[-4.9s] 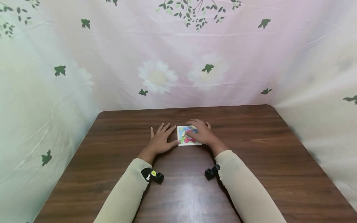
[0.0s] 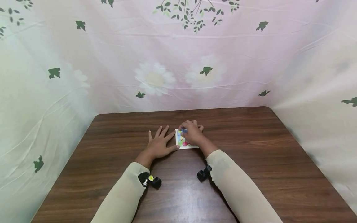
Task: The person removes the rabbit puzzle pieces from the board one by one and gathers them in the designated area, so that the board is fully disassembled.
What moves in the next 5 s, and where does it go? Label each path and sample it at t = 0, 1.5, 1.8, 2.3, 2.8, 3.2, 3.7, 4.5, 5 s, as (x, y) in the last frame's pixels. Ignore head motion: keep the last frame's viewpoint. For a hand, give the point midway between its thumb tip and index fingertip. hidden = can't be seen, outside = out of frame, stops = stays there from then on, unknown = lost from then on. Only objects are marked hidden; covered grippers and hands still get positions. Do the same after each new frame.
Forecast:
light blue and green corner puzzle piece: (182, 132) (185, 132) (187, 131) (195, 131) (200, 130) (201, 131) (201, 131) (201, 132) hidden
right hand: (182, 133) (184, 132) (189, 131) (198, 130) (204, 130) (205, 130) (205, 132) (205, 130) (197, 129)

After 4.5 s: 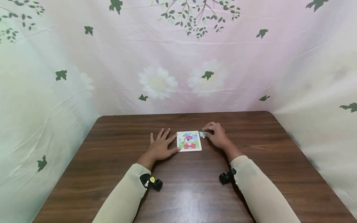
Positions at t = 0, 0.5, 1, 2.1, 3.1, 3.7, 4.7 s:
right hand: (206, 132) (199, 131) (193, 132) (186, 137) (186, 136) (189, 135) (191, 135)

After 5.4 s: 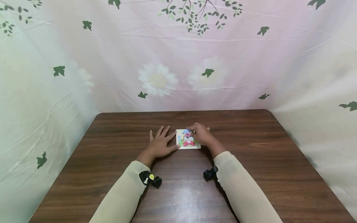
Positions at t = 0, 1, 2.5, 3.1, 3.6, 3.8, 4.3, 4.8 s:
blue and pink edge puzzle piece: (188, 133) (189, 133) (210, 130) (210, 131) stops
right hand: (191, 132) (191, 131) (216, 129) (215, 131) (214, 131) (214, 130) (214, 130) (212, 127)

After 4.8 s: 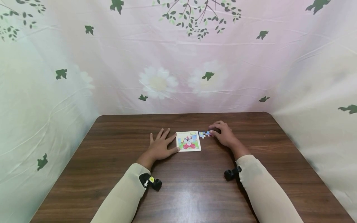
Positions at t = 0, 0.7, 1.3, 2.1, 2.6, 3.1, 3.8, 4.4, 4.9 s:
blue and yellow corner puzzle piece: (194, 135) (194, 135) (194, 135) (195, 135) (194, 135) (194, 135) (194, 135) (195, 135) (203, 133)
right hand: (213, 130) (202, 131) (194, 137) (194, 138) (195, 135) (195, 135) (196, 136) (199, 135) (208, 133)

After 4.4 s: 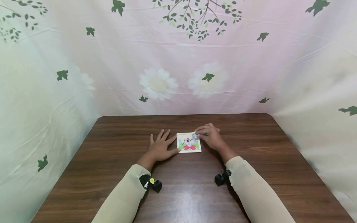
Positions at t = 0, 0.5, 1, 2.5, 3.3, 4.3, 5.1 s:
blue and yellow corner puzzle piece: (196, 136) (203, 134) (210, 133) (218, 134) stops
right hand: (199, 136) (209, 134) (215, 133) (224, 134) (224, 134) (224, 132) (211, 131)

